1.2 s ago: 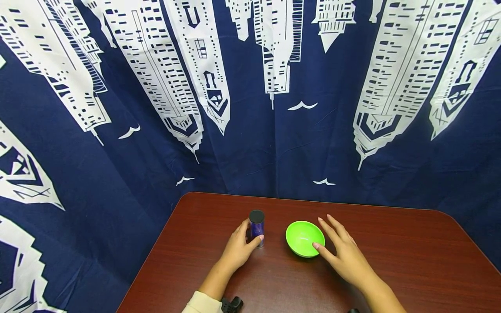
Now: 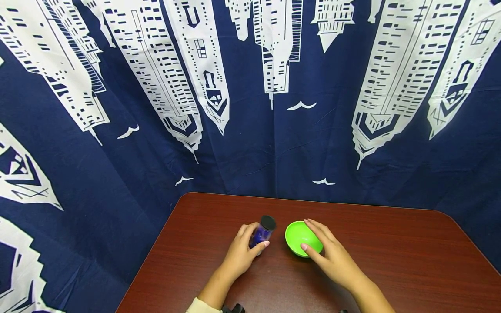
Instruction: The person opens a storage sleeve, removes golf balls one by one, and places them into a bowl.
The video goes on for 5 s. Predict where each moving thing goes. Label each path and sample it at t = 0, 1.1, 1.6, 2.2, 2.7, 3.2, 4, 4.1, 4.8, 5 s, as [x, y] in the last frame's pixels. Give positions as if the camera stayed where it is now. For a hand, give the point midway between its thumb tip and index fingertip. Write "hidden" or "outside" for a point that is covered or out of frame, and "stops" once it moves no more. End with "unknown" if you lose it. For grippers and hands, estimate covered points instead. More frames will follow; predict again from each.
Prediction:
clear plastic tube sleeve: [261, 237] [269, 246] [270, 249] [270, 254] [270, 253] [269, 253] [271, 254] [270, 253] [267, 248] [264, 245]
black round cap: [268, 223] [285, 238] [289, 245] [289, 252] [290, 252] [290, 250] [291, 249] [293, 247] [300, 240] [308, 236]
blue golf ball: [265, 230] [278, 241] [281, 247] [280, 252] [281, 252] [280, 251] [281, 251] [281, 250] [276, 243] [273, 238]
blue golf ball: [260, 237] [267, 247] [270, 250] [270, 254] [269, 254] [269, 254] [271, 255] [269, 254] [265, 248] [264, 245]
blue golf ball: [254, 243] [261, 251] hidden hidden hidden hidden hidden hidden [257, 253] [255, 251]
left hand: [270, 232] [280, 243] [282, 249] [282, 253] [282, 253] [282, 253] [282, 253] [281, 252] [277, 246] [275, 243]
right hand: [308, 233] [294, 239] [291, 244] [290, 252] [291, 251] [290, 250] [293, 248] [295, 247] [303, 239] [310, 236]

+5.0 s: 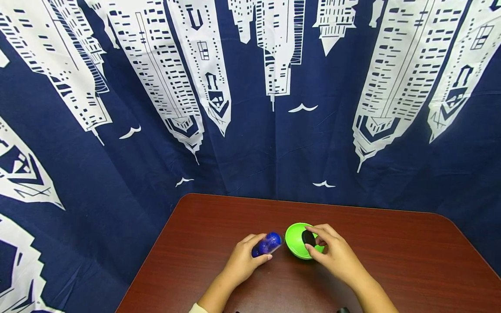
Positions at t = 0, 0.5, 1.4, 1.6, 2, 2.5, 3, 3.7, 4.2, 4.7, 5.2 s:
clear plastic tube sleeve: [264, 247] [263, 241] [259, 238] [260, 238] [259, 237] [259, 238] [260, 238] [260, 238] [262, 240] [266, 239] [271, 240]
black round cap: [308, 238] [325, 237] [337, 241] [337, 245] [337, 251] [336, 254] stops
blue golf ball: [273, 240] [270, 235] [266, 230] [266, 230] [266, 229] [266, 230] [266, 230] [268, 231] [273, 234] [277, 236] [282, 239]
blue golf ball: [264, 247] [262, 242] [259, 238] [259, 238] [258, 238] [258, 238] [259, 239] [260, 238] [262, 240] [265, 240] [269, 241]
blue golf ball: [255, 252] [254, 249] [252, 246] [252, 245] [251, 246] [251, 246] [251, 246] [251, 245] [252, 246] [255, 245] [256, 242]
left hand: [275, 245] [272, 239] [267, 234] [268, 234] [267, 234] [268, 235] [268, 235] [271, 236] [273, 239] [277, 238] [280, 240]
right hand: [311, 238] [327, 236] [339, 238] [340, 243] [339, 250] [337, 255] [336, 254] [332, 237] [323, 239] [317, 241] [311, 242]

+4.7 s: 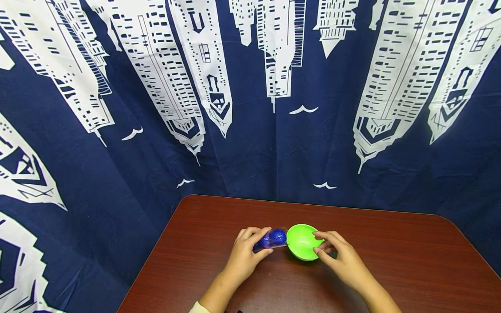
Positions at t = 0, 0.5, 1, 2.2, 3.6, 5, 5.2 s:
blue golf ball: [278, 237] [283, 240] [285, 245] [292, 250] [293, 248] [302, 241] [300, 241]
blue golf ball: [265, 241] [270, 242] [273, 245] [277, 246] [269, 247] [263, 238] [263, 238]
right hand: [318, 242] [312, 243] [304, 248] [298, 250] [298, 248] [306, 242] [305, 242]

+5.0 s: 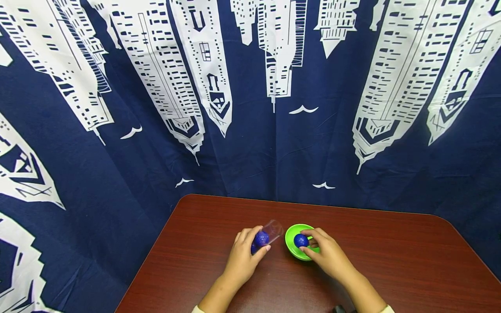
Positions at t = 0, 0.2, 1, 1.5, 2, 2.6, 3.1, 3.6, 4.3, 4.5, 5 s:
blue golf ball: [254, 248] [254, 248] [253, 249] [253, 249] [253, 247] [253, 245] [254, 243] [252, 236] stops
right hand: [305, 242] [304, 242] [301, 243] [301, 243] [301, 239] [305, 236] [304, 240] [300, 244] [298, 247] stops

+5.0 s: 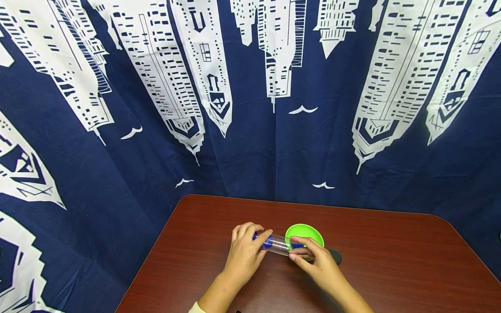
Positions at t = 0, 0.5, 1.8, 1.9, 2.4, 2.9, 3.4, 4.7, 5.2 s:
blue golf ball: [267, 243] [274, 244] [289, 247] [289, 247] [291, 247] [292, 246] [299, 241] [300, 248] [299, 248]
blue golf ball: [255, 237] [259, 237] [273, 244] [274, 244] [271, 244] [254, 238] [250, 236] stops
right hand: [295, 247] [295, 248] [296, 248] [296, 247] [297, 248] [298, 247] [305, 241] [304, 247] [303, 246]

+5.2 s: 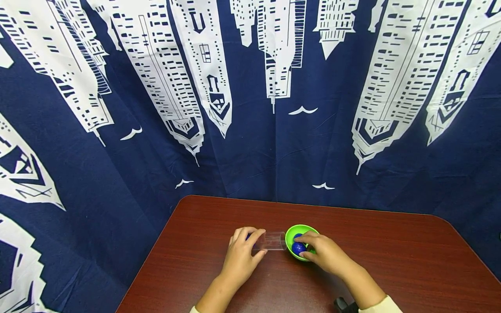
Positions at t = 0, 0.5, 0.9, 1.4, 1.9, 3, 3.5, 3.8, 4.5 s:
blue golf ball: [248, 237] [248, 237] [248, 237] [248, 237] [248, 235] [254, 235] [256, 235] [257, 236] [285, 246]

